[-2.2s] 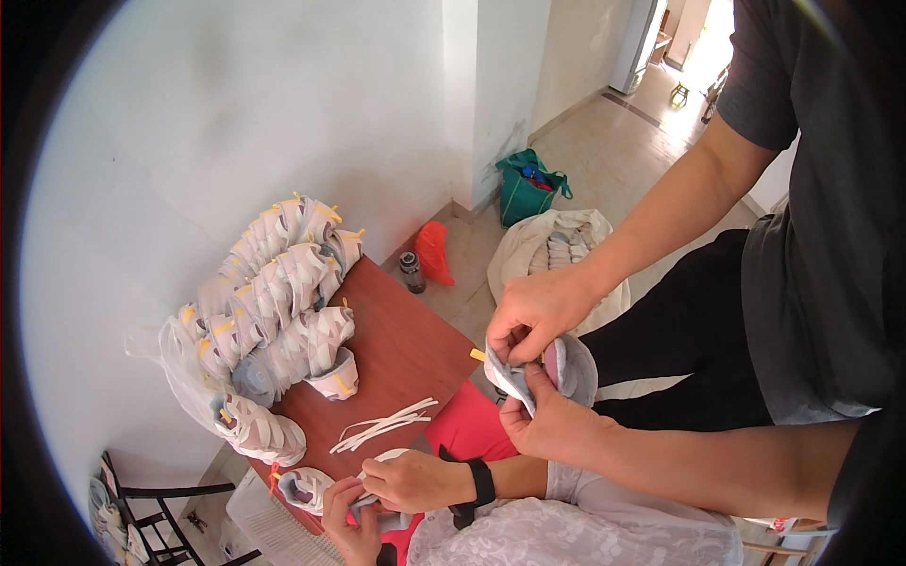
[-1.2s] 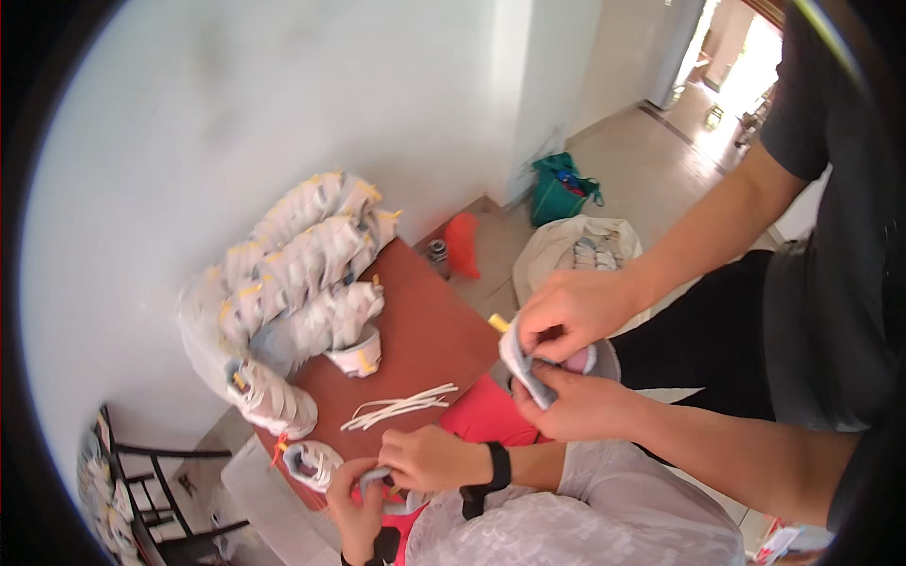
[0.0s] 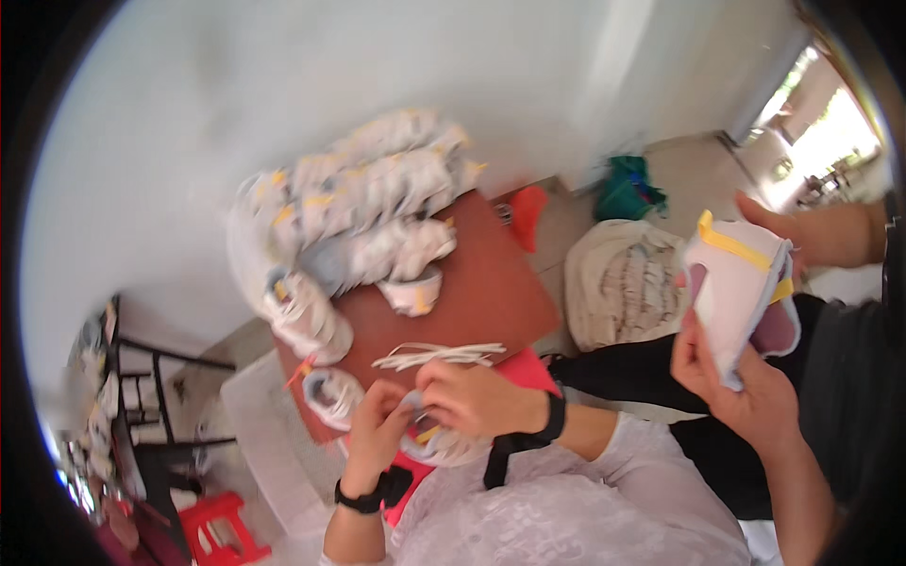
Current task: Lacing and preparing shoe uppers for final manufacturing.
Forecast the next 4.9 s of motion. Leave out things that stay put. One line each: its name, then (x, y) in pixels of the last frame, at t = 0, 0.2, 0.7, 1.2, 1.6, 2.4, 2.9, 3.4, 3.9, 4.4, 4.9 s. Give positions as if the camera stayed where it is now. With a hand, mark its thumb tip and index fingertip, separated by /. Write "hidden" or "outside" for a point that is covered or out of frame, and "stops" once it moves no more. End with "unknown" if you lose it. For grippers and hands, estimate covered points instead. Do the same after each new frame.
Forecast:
white and pink laced shoe upper: (442, 436) (455, 432) (452, 428) (456, 419) (456, 420) (455, 416) (456, 416) stops
green-handled lacing awl: hidden hidden (459, 387) (461, 381) (452, 378) (456, 367) (464, 371) (459, 377) (450, 379) (439, 379) (455, 378)
left hand: (411, 406)/(410, 398) (421, 400)/(418, 396) (422, 402)/(416, 396) (439, 401)/(427, 392) (426, 397)/(420, 385) (420, 388)/(416, 385) (419, 391)/(414, 388) (421, 393)/(416, 391) (420, 393)/(417, 386) (424, 391)/(420, 378) (420, 393)/(413, 370)
right hand: (433, 415)/(434, 403) (449, 415)/(437, 406) (444, 399)/(444, 390) (444, 393)/(448, 384) (442, 388)/(448, 380) (442, 383)/(437, 360) (449, 394)/(437, 367) (445, 389)/(440, 367) (440, 388)/(445, 377) (435, 385)/(441, 375) (442, 389)/(438, 374)

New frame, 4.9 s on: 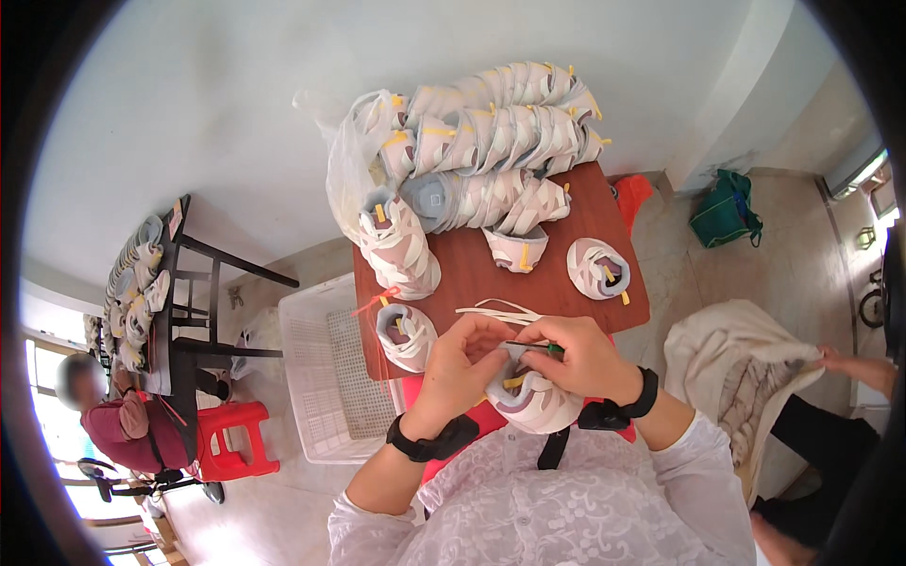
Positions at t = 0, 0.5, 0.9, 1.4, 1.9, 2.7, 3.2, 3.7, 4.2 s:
left hand: (504, 353)/(504, 328) (504, 356)/(508, 340) (515, 365)/(517, 345) (512, 368)/(518, 346) (504, 364)/(514, 347) (507, 365)/(514, 348) (507, 366)/(511, 346) (495, 354)/(497, 335) (510, 362)/(503, 347)
right hand: (530, 355)/(530, 338) (535, 363)/(527, 345) (531, 362)/(532, 350) (543, 367)/(543, 355) (546, 366)/(538, 356) (538, 357)/(542, 342) (530, 364)/(529, 351) (523, 348)/(530, 334) (523, 354)/(528, 358)

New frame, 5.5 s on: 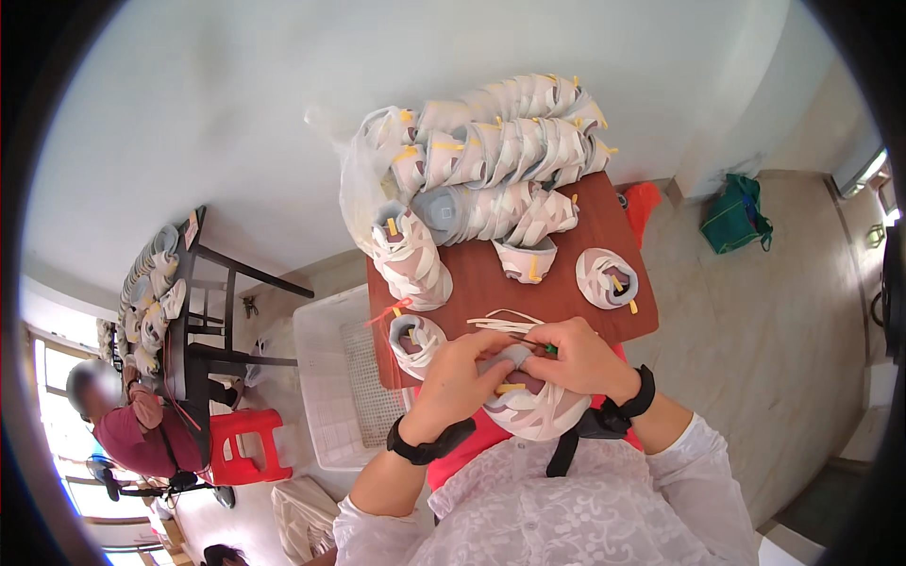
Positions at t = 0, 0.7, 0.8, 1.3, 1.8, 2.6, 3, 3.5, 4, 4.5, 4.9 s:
white and pink laced shoe upper: (535, 396) (529, 359) (517, 344) (545, 407) (517, 371) (528, 360) (532, 337) (526, 367) (515, 353) (528, 344) (543, 352)
green-handled lacing awl: (545, 348) (583, 332) (578, 332) hidden hidden hidden hidden (564, 342) (538, 358) (552, 386) (563, 409)
left hand: (503, 359)/(507, 336) (482, 358)/(486, 343) (482, 359)/(484, 347) (531, 411)/(540, 352) (488, 360)/(487, 342) (503, 358)/(503, 350) (501, 347)/(498, 343) (502, 356)/(492, 324) (506, 365)/(484, 326) (488, 403)/(508, 394) (516, 416)/(526, 396)
right hand: (531, 360)/(528, 347) (546, 346)/(540, 320) (544, 336)/(536, 320) (511, 356)/(499, 363) (545, 305)/(542, 305) (534, 358)/(531, 339) (535, 362)/(537, 341) (546, 364)/(546, 348) (518, 369)/(523, 349) (542, 393)/(536, 380) (558, 390)/(552, 382)

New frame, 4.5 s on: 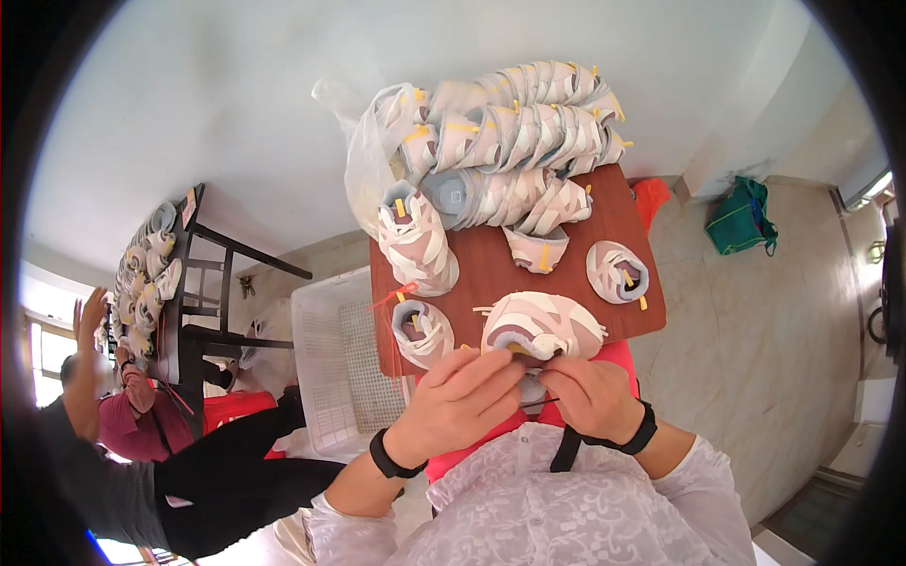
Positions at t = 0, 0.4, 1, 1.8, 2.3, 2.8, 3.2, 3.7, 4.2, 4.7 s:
white and pink laced shoe upper: (541, 337) (556, 345) (560, 346) (546, 355) (536, 360) (532, 364) (533, 366) (528, 371) (550, 326) (524, 354)
green-handled lacing awl: (563, 381) (574, 405) (581, 398) (560, 396) (549, 395) (549, 401) (562, 409) (563, 400) (569, 393) (577, 386)
left hand: (497, 396)/(520, 388) (525, 411)/(538, 391) (528, 403)/(542, 389) (515, 392)/(527, 385) (517, 406)/(521, 397) (512, 407)/(519, 400) (512, 401)/(516, 398) (512, 404)/(519, 400) (496, 373)/(503, 359) (483, 359)/(483, 356)
right hand: (552, 387)/(547, 374) (569, 385)/(565, 378) (571, 375)/(565, 358) (563, 392)/(548, 366) (559, 397)/(552, 380) (555, 400)/(545, 391) (548, 410)/(541, 402) (541, 423)/(531, 405) (542, 377)/(542, 360) (552, 379)/(566, 343)

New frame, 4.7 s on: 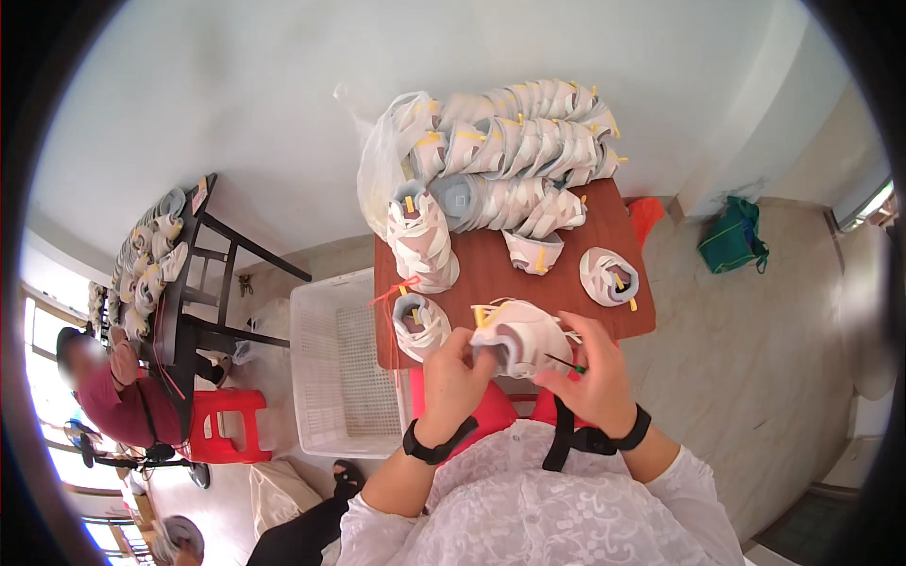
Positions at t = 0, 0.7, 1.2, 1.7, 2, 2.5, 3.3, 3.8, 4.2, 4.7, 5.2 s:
white and pink laced shoe upper: (522, 340) (518, 392) (519, 376) (513, 356) (510, 358) (509, 346) (504, 347) (509, 344) (508, 352) (505, 349) (502, 364)
green-handled lacing awl: (572, 366) (559, 379) (552, 387) (547, 361) (545, 364) (547, 355) (558, 347) (536, 355) (540, 357) (558, 346) (557, 346)
left hand: (482, 345)/(483, 344) (481, 393)/(491, 355) (509, 378)/(492, 338) (515, 371)/(496, 329) (512, 379)/(491, 329) (514, 374)/(477, 323) (505, 370)/(484, 338) (515, 375)/(503, 346) (508, 374)/(497, 350) (491, 367)/(471, 345) (465, 387)/(501, 342)
right hand: (549, 360)/(562, 325) (551, 377)/(532, 376) (541, 390)/(544, 381) (534, 369)/(537, 364) (534, 371)/(535, 363) (530, 361)/(535, 352) (534, 351)/(538, 341) (521, 362)/(530, 358) (520, 369)/(529, 365) (538, 357)/(546, 345) (545, 365)/(546, 354)

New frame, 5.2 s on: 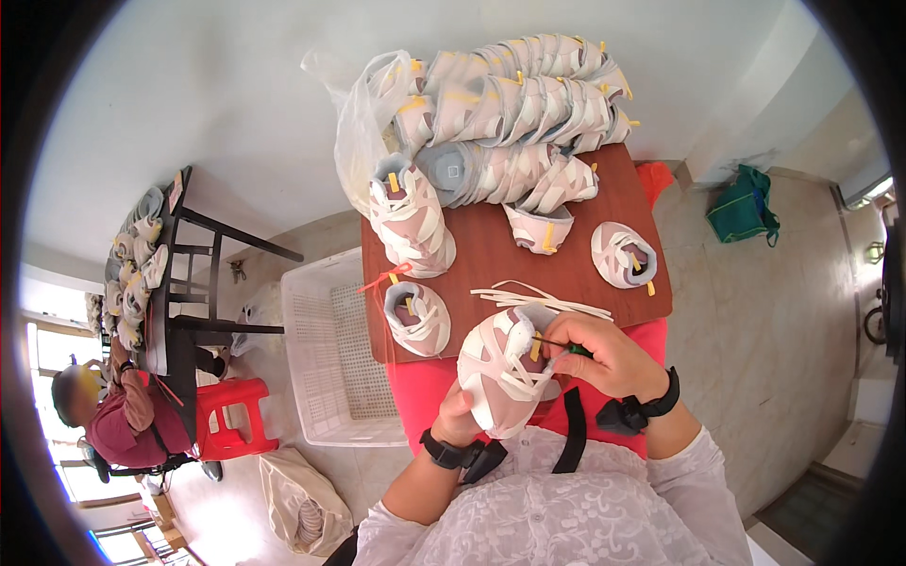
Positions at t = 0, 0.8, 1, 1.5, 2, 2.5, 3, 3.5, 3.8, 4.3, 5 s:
white and pink laced shoe upper: (507, 368) (517, 342) (520, 340) (523, 350) (505, 359) (498, 348) (497, 335) (500, 339) (499, 336) (498, 337) (491, 338)
green-handled lacing awl: (569, 347) (610, 326) hidden hidden hidden (549, 343) (548, 335) (550, 352) (545, 354) (537, 357) (523, 362)
left hand: (466, 400)/(505, 337) (509, 375)/(505, 331) (509, 373)/(508, 331) (515, 375)/(508, 342) (493, 366)/(493, 344) (482, 356)/(481, 334) (482, 364)/(482, 333) (488, 365)/(483, 329) (482, 355)/(477, 319) (485, 363)/(482, 324) (496, 365)/(484, 330)
right hand: (556, 369)/(557, 356) (570, 328)/(589, 298) (566, 347)/(558, 325) (545, 361)/(540, 334) (536, 365)/(529, 349) (529, 351)/(523, 339) (517, 343)/(520, 314) (547, 322)/(527, 328) (535, 328)/(519, 323) (542, 330)/(531, 322) (511, 360)/(513, 351)

